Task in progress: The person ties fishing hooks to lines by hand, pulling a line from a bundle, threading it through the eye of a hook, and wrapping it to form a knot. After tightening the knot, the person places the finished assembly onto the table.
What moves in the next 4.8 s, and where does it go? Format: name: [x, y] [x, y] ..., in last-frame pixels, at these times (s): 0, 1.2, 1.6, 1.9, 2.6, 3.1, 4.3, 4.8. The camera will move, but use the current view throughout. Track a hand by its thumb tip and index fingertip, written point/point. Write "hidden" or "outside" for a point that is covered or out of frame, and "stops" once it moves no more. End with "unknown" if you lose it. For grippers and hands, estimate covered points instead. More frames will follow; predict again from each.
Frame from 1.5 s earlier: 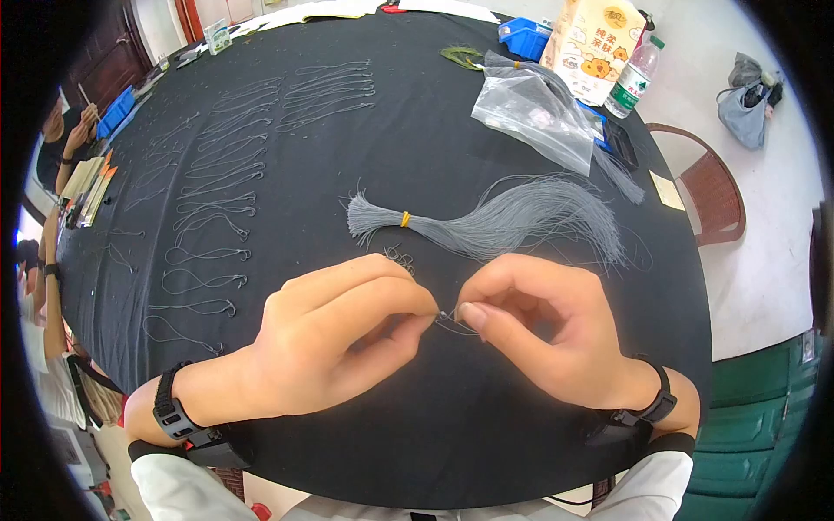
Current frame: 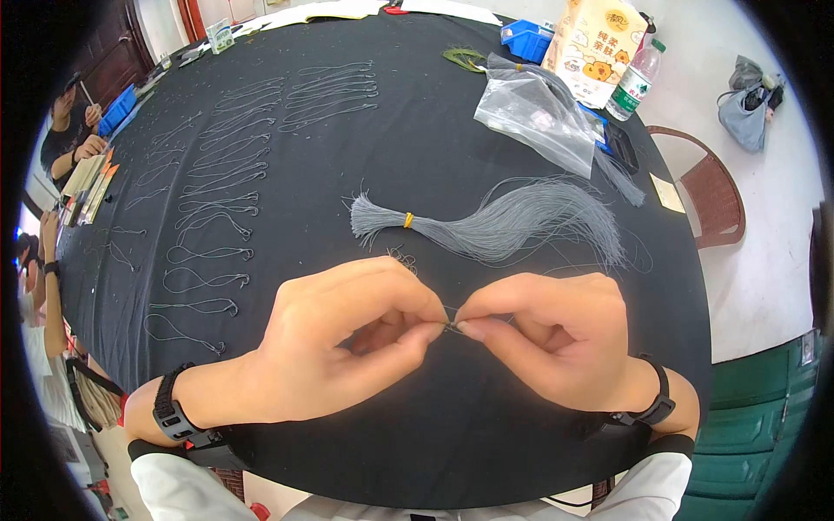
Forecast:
small metal fishing hook: [451, 326] hidden [453, 327] [459, 341] [438, 303] [440, 311] stops
single gray fishing line: [457, 328] [469, 334] [470, 334] [455, 331] [526, 287] [527, 289] [551, 270] [548, 272]
right hand: [472, 327]/[469, 316] [469, 315]/[468, 301] [473, 311]/[469, 300] [457, 323]/[446, 313] [436, 342]/[428, 331] [475, 339]/[457, 317] [447, 322]/[424, 317] [440, 332]/[419, 326]

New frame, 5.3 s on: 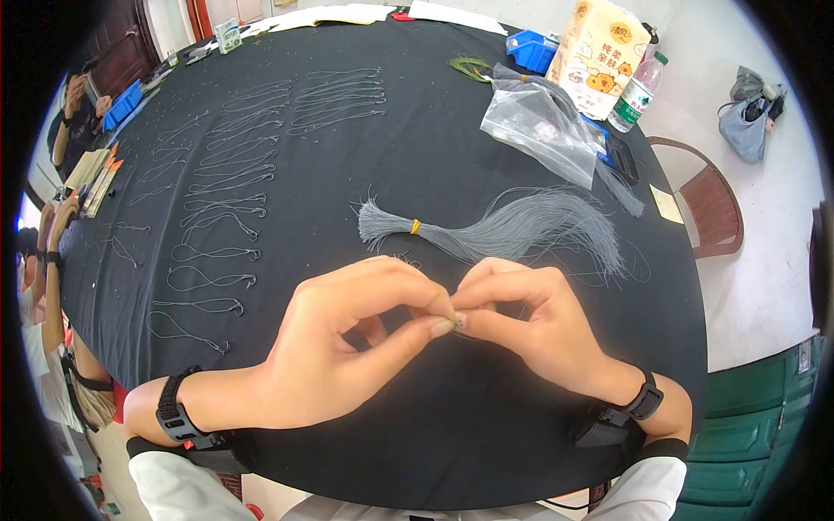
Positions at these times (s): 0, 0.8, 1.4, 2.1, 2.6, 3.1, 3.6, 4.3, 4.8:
small metal fishing hook: [457, 322] [453, 316] [446, 299] [446, 303] [451, 301] [443, 294] [439, 285] [447, 290] [459, 318]
single gray fishing line: [521, 311] [550, 280] [440, 326] [444, 328] [451, 334] [446, 331] [467, 339] [445, 334] [437, 397]
left hand: [427, 327]/[441, 316] [431, 319]/[443, 316] [425, 301]/[435, 296] [426, 308]/[435, 299] [424, 307]/[436, 300] [422, 297]/[431, 294] [417, 279]/[430, 280] [423, 290]/[436, 289] [438, 317]/[450, 315]
right hand: [456, 321]/[442, 313] [447, 331]/[428, 324] [461, 339]/[459, 324] [463, 332]/[471, 335] [471, 313]/[476, 313] [447, 369]/[453, 362] [440, 418]/[434, 411] [472, 311]/[460, 290] [456, 331]/[422, 314]

